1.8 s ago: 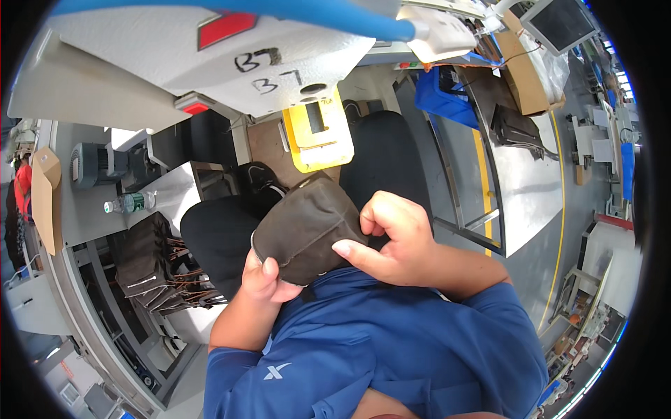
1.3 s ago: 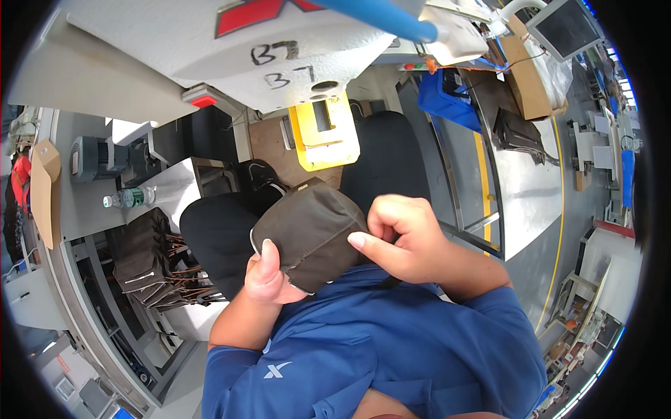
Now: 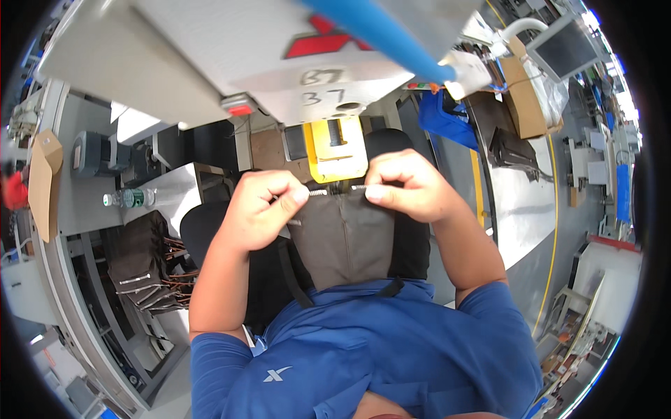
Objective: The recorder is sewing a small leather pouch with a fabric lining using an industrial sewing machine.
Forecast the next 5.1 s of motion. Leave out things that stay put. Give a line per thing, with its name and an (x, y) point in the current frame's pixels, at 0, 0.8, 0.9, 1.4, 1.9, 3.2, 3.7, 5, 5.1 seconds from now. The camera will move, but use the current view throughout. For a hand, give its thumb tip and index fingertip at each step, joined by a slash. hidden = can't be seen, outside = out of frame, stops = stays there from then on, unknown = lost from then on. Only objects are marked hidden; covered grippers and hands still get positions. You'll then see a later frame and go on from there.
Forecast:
dark brown leather zipper pouch: (342, 237) (324, 184) (322, 186) (325, 184) (335, 190) (338, 188) (338, 195) (331, 189) (333, 188)
left hand: (307, 191)/(293, 205) (272, 132)/(268, 105) (270, 132)/(265, 106) (277, 140)/(278, 121) (286, 136)/(284, 121) (316, 186)/(298, 214) (305, 188)/(292, 214) (304, 171)/(299, 173) (306, 175)/(299, 176)
right hand: (367, 196)/(372, 196) (348, 118)/(359, 129) (350, 118)/(358, 129) (347, 129)/(340, 116) (348, 123)/(358, 136) (359, 175)/(382, 194) (358, 174)/(381, 193) (357, 183)/(374, 196) (357, 183)/(375, 196)

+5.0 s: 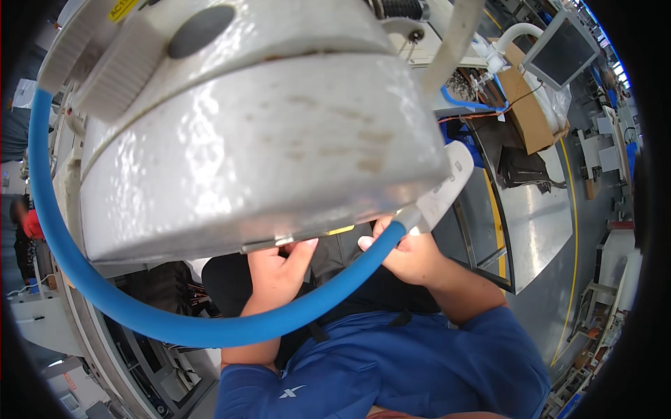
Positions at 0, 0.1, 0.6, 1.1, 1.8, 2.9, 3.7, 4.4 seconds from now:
dark brown leather zipper pouch: (338, 249) (339, 249) (335, 260) hidden hidden (319, 282) (320, 256) (341, 227)
left hand: (311, 236)/(306, 237) (312, 239)/(307, 239) (293, 184)/(290, 176) (297, 178)/(296, 167) (292, 176)/(295, 164) (261, 237)/(270, 223) (301, 279)/(304, 268) (322, 247)/(306, 258)
right hand: (361, 242)/(380, 251) (362, 242)/(380, 252) (346, 180)/(355, 193) (342, 179)/(355, 194) (341, 180)/(354, 194) (336, 206)/(345, 208) (333, 197)/(341, 201) (363, 238)/(383, 245)

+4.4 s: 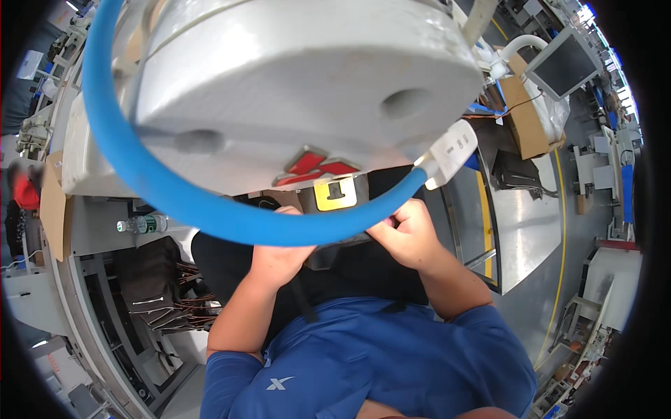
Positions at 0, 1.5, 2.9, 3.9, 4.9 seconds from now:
dark brown leather zipper pouch: (338, 211) (338, 216) (344, 212) (371, 189) (282, 199)
left hand: (320, 225)/(303, 236) (341, 252)/(340, 233) (276, 172)/(291, 169) (313, 227)/(324, 198) (294, 194)/(310, 180)
right hand: (361, 219)/(380, 229) (372, 248)/(367, 238) (387, 154)/(372, 150) (337, 271)/(342, 213) (387, 192)/(365, 173)

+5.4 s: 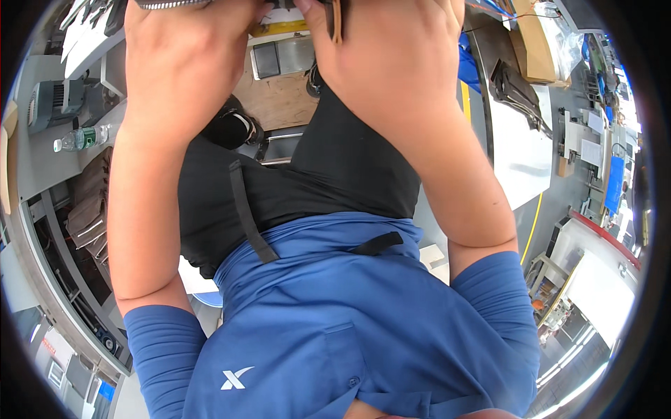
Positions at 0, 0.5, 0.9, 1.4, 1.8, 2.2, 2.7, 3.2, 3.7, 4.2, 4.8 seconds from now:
dark brown leather zipper pouch: (189, 3) (201, 7) (206, 2) (210, 1) outside outside outside outside outside stops
left hand: (230, 14)/outside (236, 18)/outside (225, 18)/outside (224, 21)/outside (233, 12)/outside (231, 10)/outside (191, 37)/(198, 8) (214, 4)/outside (231, 7)/outside (235, 8)/outside (242, 14)/(233, 9)
right hand: (334, 6)/outside outside outside outside outside outside (348, 11)/outside (348, 20)/outside (348, 9)/outside (347, 0)/outside (334, 1)/outside

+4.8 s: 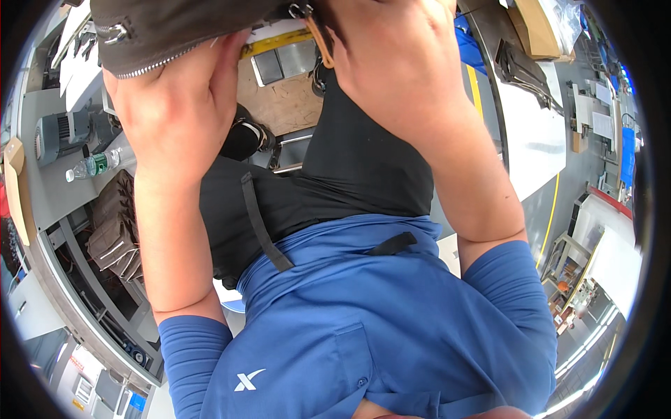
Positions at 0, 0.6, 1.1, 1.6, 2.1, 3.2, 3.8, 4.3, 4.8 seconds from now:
dark brown leather zipper pouch: (204, 21) (206, 16) (204, 21) (233, 22) (289, 81) (292, 84) (282, 67) (289, 66) (288, 59)
left hand: (226, 33)/(216, 30) (216, 31)/(208, 17) (223, 40)/(212, 35) (218, 66)/(215, 53) (135, 137)/(166, 51) (258, 90)/(237, 130) (261, 87)/(234, 126) (268, 95)/(242, 128) (302, 122)/(281, 76)
right hand: (317, 6)/outside (330, 11)/outside (333, 21)/outside (334, 38)/(335, 16) (351, 4)/outside (317, 77)/(355, 98) (315, 52)/(345, 82) (321, 47)/(353, 78) (314, 29)/(342, 59)

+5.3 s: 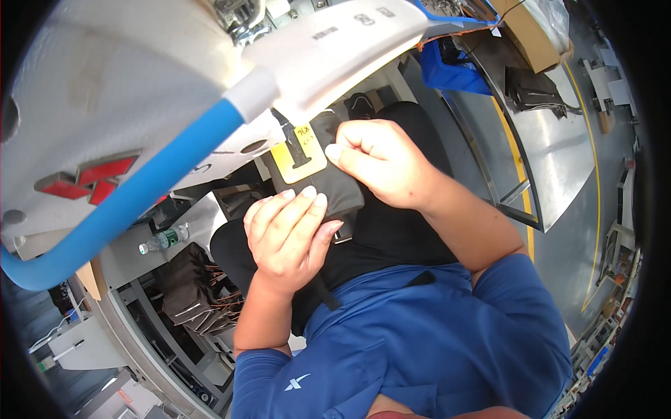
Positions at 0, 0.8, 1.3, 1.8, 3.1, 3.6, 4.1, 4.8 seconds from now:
left hand: (336, 221)/(320, 200) (347, 220)/(337, 196) (346, 217)/(340, 195) (348, 217)/(341, 195) (349, 215)/(340, 195) (346, 211)/(344, 201) (365, 226)/(354, 209) (343, 213)/(354, 200)
right hand: (332, 152)/(357, 167) (328, 126)/(312, 108) (330, 120)/(328, 101) (334, 129)/(329, 119) (346, 168)/(374, 176) (347, 175)/(379, 183) (342, 124)/(333, 107) (321, 117)/(334, 114)

